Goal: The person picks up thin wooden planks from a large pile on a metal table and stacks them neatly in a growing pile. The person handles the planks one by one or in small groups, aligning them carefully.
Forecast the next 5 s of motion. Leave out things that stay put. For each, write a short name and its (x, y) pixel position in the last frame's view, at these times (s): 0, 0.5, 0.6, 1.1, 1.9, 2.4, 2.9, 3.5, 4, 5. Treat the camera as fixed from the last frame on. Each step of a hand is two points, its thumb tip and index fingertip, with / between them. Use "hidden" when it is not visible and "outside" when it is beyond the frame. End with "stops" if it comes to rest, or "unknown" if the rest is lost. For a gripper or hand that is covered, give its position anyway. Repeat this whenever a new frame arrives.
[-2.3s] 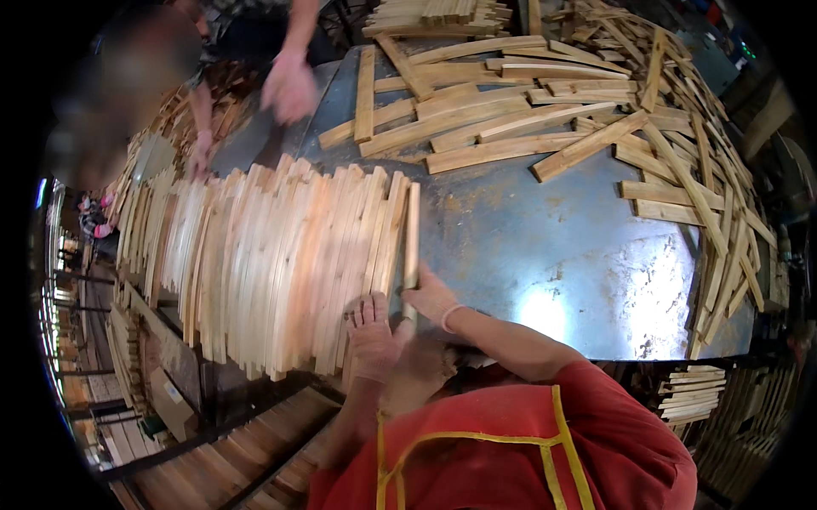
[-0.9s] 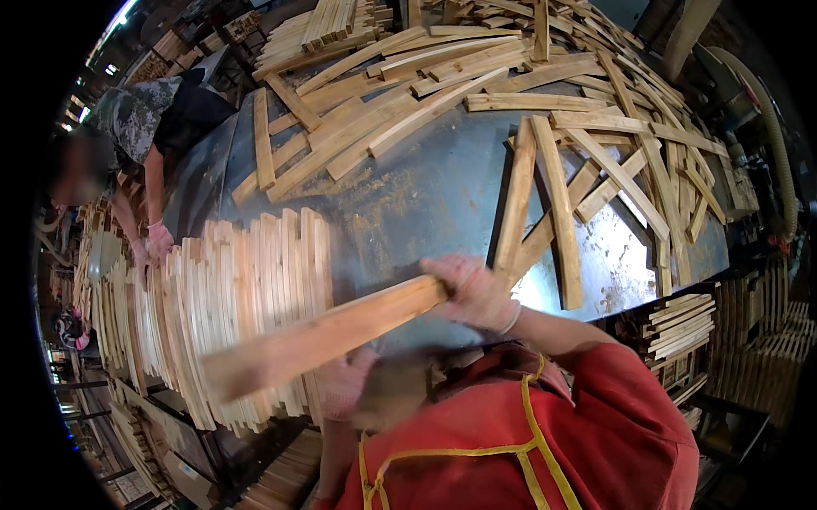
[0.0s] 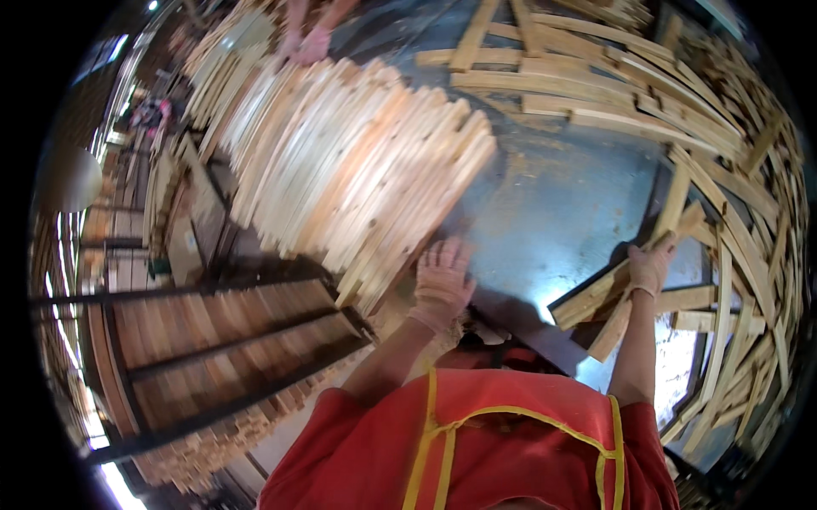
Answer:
small bunch of wooden planks: (642, 259) (492, 235) (452, 226) (448, 218) (459, 232) (442, 206) (437, 211) (437, 211) (437, 211) hidden
flat wooden plank: hidden hidden hidden hidden hidden hidden (658, 286) (558, 221) (548, 215) (426, 224)
tan wooden plank: hidden hidden hidden hidden hidden hidden hidden (715, 232) (600, 248) (436, 233)
left hand: (469, 278)/(461, 240) (347, 298)/(334, 293) (345, 295)/(347, 295) (340, 265)/(355, 260) (390, 255)/(377, 244) (390, 250)/(364, 225) (314, 208)/(297, 177) (525, 287)/(521, 240) (516, 275)/(515, 244) (516, 319)/(530, 279)
right hand: (639, 247)/(673, 232) (501, 208)/(504, 203) (467, 212)/(471, 220) (454, 224)/(467, 206) (457, 224)/(463, 229) (422, 235)/(432, 220) (553, 255)/(570, 240) (678, 227)/(691, 208) (594, 261)/(598, 252) (576, 302)/(580, 289)

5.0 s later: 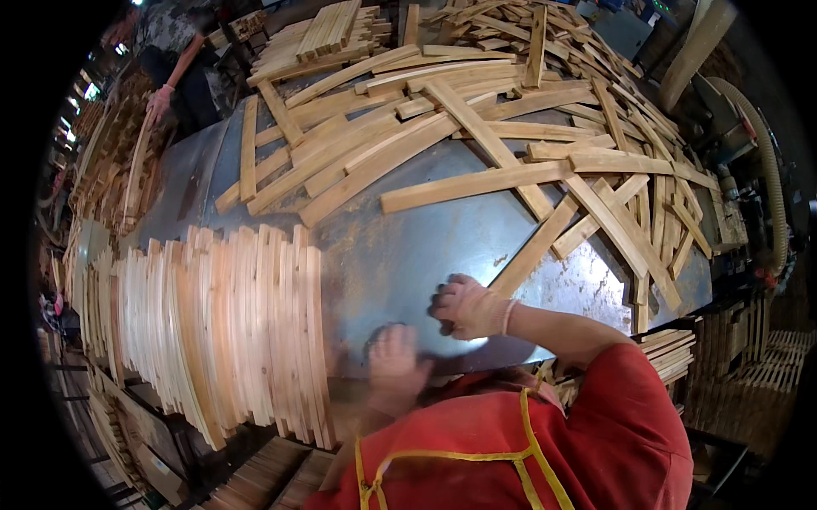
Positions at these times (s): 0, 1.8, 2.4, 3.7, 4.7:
pale wooden plank: (475, 185) (376, 251) (331, 329) (322, 333) hidden
yellowish wooden plank: hidden (550, 222) (343, 321) (334, 333) hidden
brownish wooden plank: (532, 252) (532, 252) (532, 252) (407, 282) (342, 319)
thin wooden plank: hidden hidden hidden (602, 215) (350, 315)
left hand: (424, 364)/(407, 327) (392, 329)/(357, 303) (364, 384)/(335, 363) (393, 384)/(379, 354) (363, 372)/(335, 354)
right hand: (456, 316)/(451, 304) (555, 192)/(583, 185) (346, 334)/(342, 296) (554, 223)/(554, 207) (405, 305)/(398, 285)

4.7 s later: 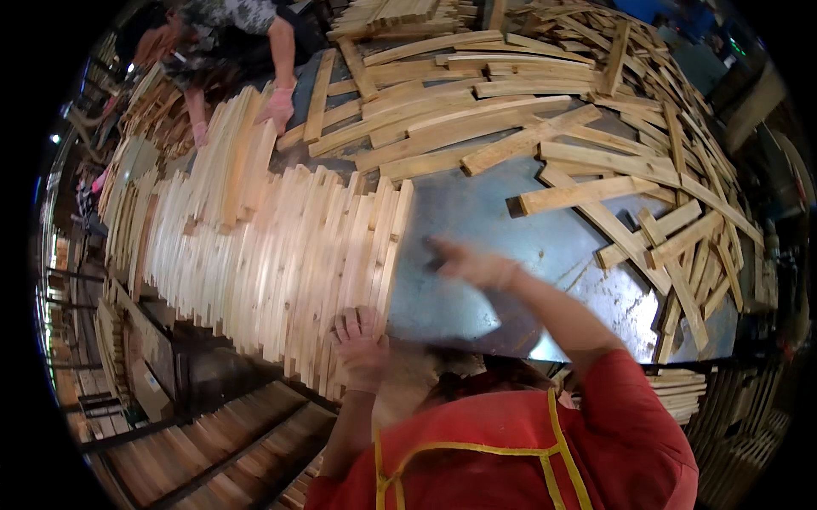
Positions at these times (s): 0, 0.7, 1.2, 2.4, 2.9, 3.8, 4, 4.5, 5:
pair of wooden planks: (587, 193) (592, 163) (434, 252) (410, 278) (410, 278) hidden hidden hidden hidden
tan wooden plank: hidden hidden (667, 295) (667, 295) (613, 292) (423, 282) (414, 287) (414, 287) hidden
pair of wooden planks: hidden hidden hidden hidden hidden (643, 196) (643, 196) (611, 191) (438, 285)
left hand: (386, 331)/(363, 307) (389, 337)/(367, 310) (422, 332)/(391, 293) (406, 315)/(391, 280) (398, 321)/(387, 288) (427, 313)/(409, 277) (414, 315)/(406, 282) (411, 319)/(403, 286) (424, 305)/(406, 268)
right hand: (446, 272)/(443, 252) (575, 160)/(574, 135) (422, 250)/(426, 249) (457, 335)/(454, 319) (612, 281)/(618, 273) (431, 299)/(427, 283) (513, 231)/(517, 213) (585, 244)/(602, 216) (426, 349)/(423, 321)

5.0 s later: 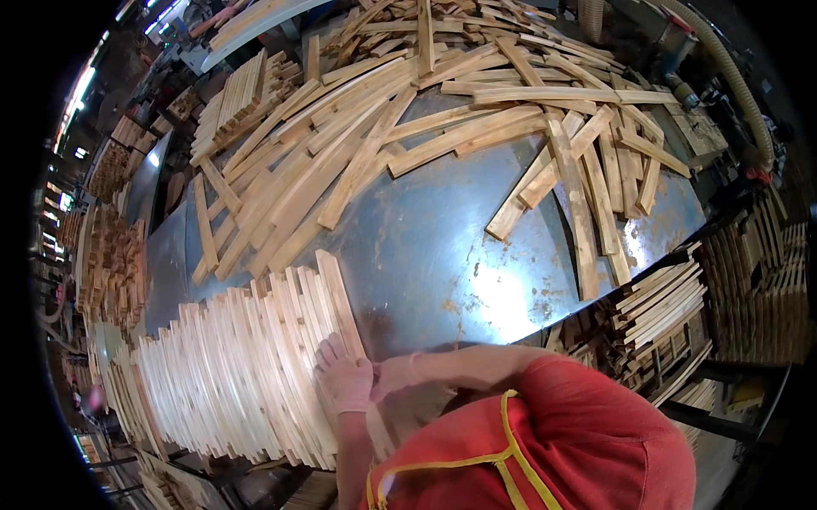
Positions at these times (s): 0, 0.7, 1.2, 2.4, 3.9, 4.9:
small bunch of wooden planks: (576, 204) (541, 184) (433, 241) (356, 335) hidden hidden
pale wooden plank: hidden hidden (586, 167) (525, 109) (370, 337) hidden
pair of wooden planks: hidden (491, 108) (491, 108) (491, 108) (493, 125) (471, 270)
left hand: (362, 358)/(331, 337) (362, 367)/(334, 346) (370, 359)/(338, 341) (380, 371)/(348, 351) (394, 354)/(364, 333) (397, 345)/(369, 327)
right hand: (376, 396)/(369, 371) (554, 180)/(544, 158) (407, 232)/(418, 199) (558, 164)/(561, 131) (495, 158)/(503, 137) (475, 286)/(474, 259)

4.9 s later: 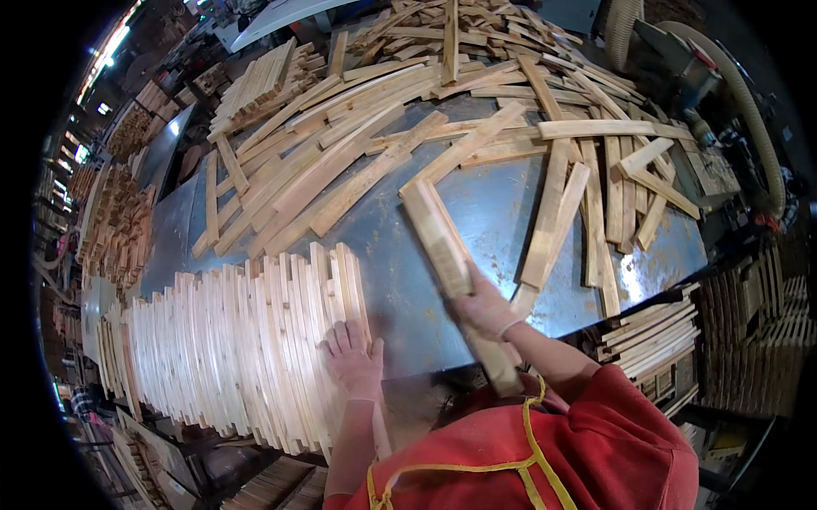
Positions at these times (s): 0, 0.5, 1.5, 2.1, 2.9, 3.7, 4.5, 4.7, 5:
pair of wooden planks: (457, 280) (467, 271) (367, 336) hidden hidden hidden hidden hidden hidden
flat wooden plank: (465, 147) (465, 147) (448, 214) (380, 320) hidden hidden hidden hidden hidden
brownish wooden plank: (546, 210) (546, 210) (546, 210) (559, 209) (380, 314) hidden hidden hidden hidden
yellowish wooden plank: hidden hidden hidden hidden (509, 193) (393, 323) hidden hidden hidden
small bunch of wooden planks: hidden hidden hidden hidden hidden hidden (557, 145) (541, 167) (504, 153)
left hand: (375, 343)/(351, 321) (383, 355)/(360, 328) (385, 357)/(359, 337) (399, 351)/(371, 322) (400, 352)/(379, 326) (414, 356)/(387, 325) (418, 345)/(394, 323) (414, 346)/(394, 326) (413, 349)/(393, 325)
right hand: (459, 297)/(463, 271) (445, 264)/(450, 239) (450, 218)/(449, 210) (540, 237)/(554, 220) (523, 194)/(518, 172) (448, 302)/(451, 284) (502, 219)/(492, 196) (545, 164)/(536, 135) (507, 168)/(495, 142)

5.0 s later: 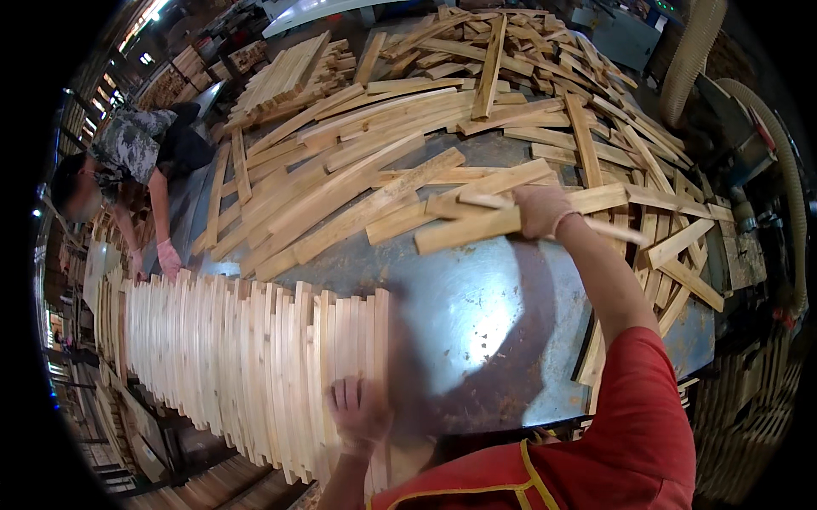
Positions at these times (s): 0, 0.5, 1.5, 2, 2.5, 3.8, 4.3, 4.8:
small bunch of wooden planks: (523, 218) (472, 362) (384, 369) hidden hidden hidden hidden hidden
flat wooden plank: hidden (524, 316) (489, 307) (411, 388) hidden hidden hidden hidden
bundle of aligned wooden planks: hidden hidden (357, 388) (378, 400) (406, 384) (380, 391) (377, 382) (386, 371)
left hand: (384, 406)/(368, 383) (396, 399)/(370, 374) (401, 414)/(388, 391) (345, 459)/(316, 451) (390, 445)/(375, 429) (323, 420)/(317, 400) (231, 433)/(234, 433) (193, 423)/(197, 415)
right hand: (523, 233)/(517, 198) (457, 369)/(465, 350) (511, 331)/(502, 291) (423, 391)/(423, 370) (448, 331)/(459, 296) (436, 404)/(431, 365) (419, 402)/(423, 366) (418, 400)/(429, 357)

